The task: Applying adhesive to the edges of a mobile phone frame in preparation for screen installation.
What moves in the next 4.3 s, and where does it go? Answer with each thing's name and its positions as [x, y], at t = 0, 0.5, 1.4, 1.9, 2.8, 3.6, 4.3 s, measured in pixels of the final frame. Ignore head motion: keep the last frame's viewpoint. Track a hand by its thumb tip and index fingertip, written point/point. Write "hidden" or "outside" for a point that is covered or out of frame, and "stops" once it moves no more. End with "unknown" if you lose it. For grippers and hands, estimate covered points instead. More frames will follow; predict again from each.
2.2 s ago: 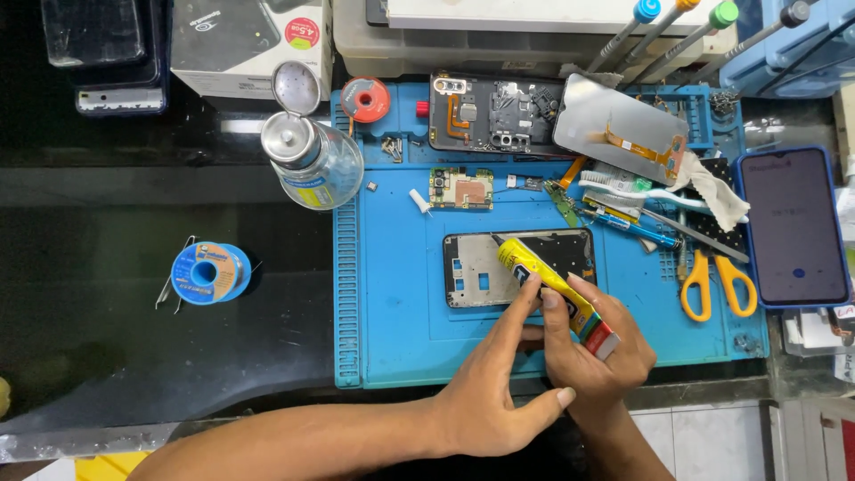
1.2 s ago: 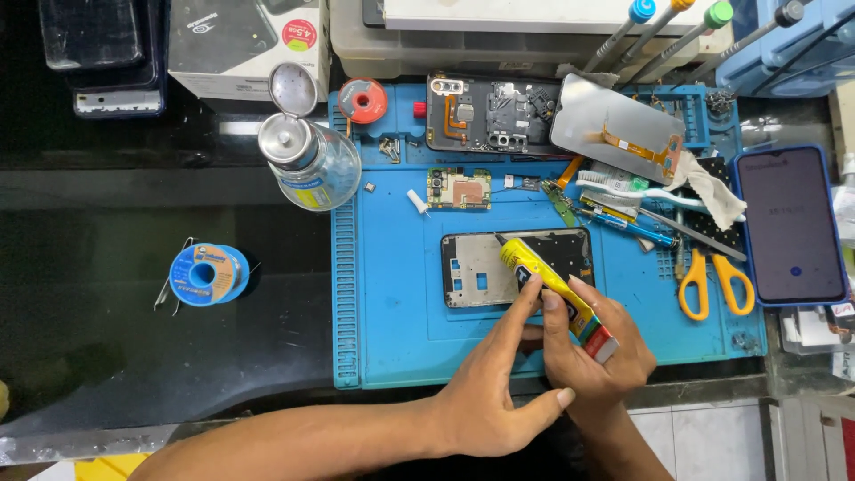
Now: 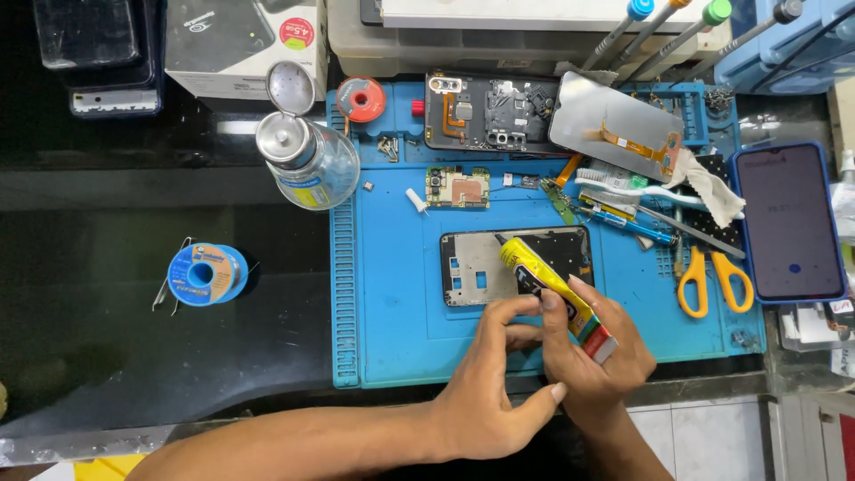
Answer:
yellow adhesive tube: [556, 294] [557, 293] [563, 293] [564, 293] [583, 291] [578, 294] [570, 295]
left hand: [558, 390]/[538, 302] [560, 401]/[542, 365] [577, 473]/[587, 456] [577, 471]/[585, 455] [522, 340]/[520, 326] [489, 348]/[454, 177] [448, 322]/[462, 184]
right hand: [546, 298]/[577, 285] [548, 296]/[579, 284] [553, 298]/[588, 284] [554, 297]/[590, 284] [577, 290]/[609, 277] [570, 299]/[600, 283] [561, 298]/[595, 284]

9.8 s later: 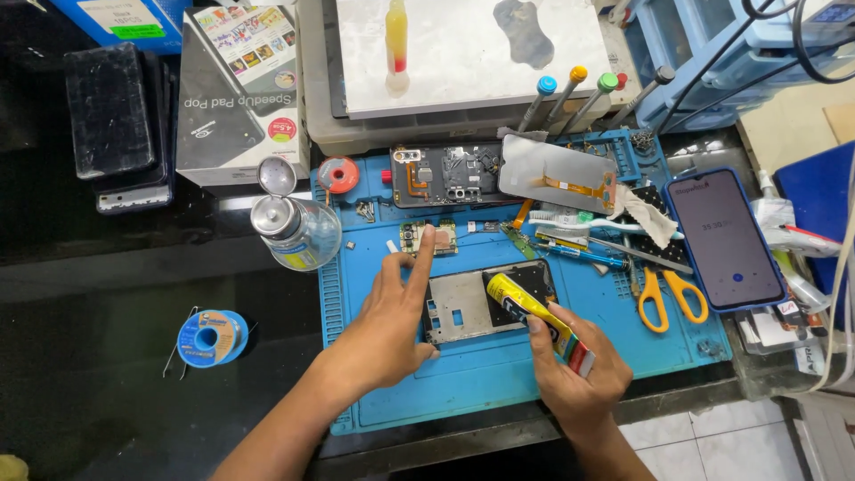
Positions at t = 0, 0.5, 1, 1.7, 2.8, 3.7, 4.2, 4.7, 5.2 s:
yellow adhesive tube: [538, 321] [541, 318] [545, 317] [545, 319] [550, 316] [549, 318] [556, 316] [553, 316] [587, 311]
right hand: [529, 325]/[560, 308] [532, 323]/[562, 306] [537, 323]/[567, 306] [537, 324]/[567, 309] [543, 319]/[574, 304] [540, 323]/[570, 307] [548, 318]/[576, 304] [546, 320]/[574, 306] [581, 313]/[604, 298]

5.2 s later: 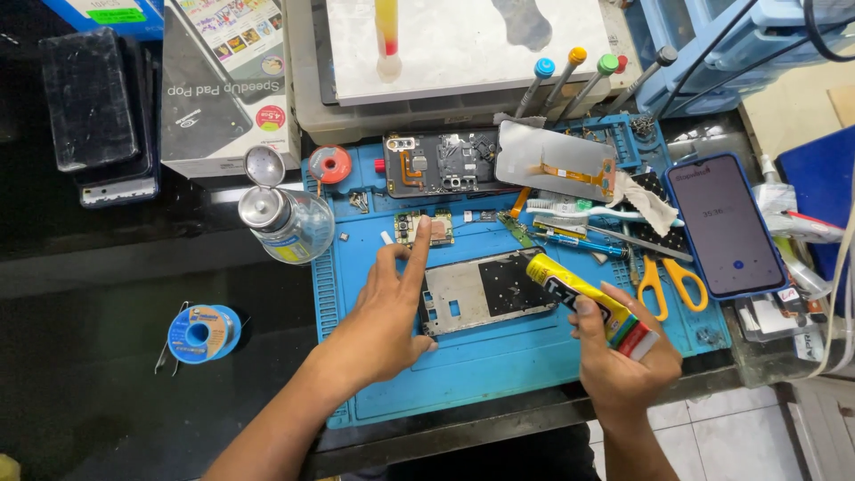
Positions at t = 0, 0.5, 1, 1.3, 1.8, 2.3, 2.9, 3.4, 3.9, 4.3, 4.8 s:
yellow adhesive tube: [586, 301] [563, 302] [566, 302] [561, 302] [564, 302] [571, 301] stops
right hand: [580, 302]/[603, 287] [552, 308]/[582, 289] [555, 305]/[584, 289] [551, 306]/[581, 289] [554, 305]/[585, 289] [562, 302]/[591, 287] [559, 305]/[590, 288] [566, 302]/[594, 287] stops

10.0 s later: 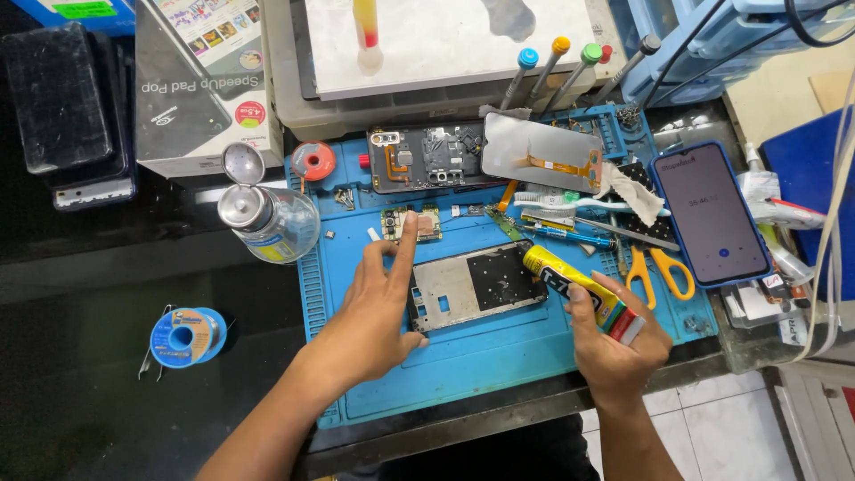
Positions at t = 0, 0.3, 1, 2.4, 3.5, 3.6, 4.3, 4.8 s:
right hand: [571, 291]/[597, 278] [575, 287]/[599, 275] [577, 288]/[602, 276] [580, 287]/[608, 278] [584, 292]/[613, 283] stops

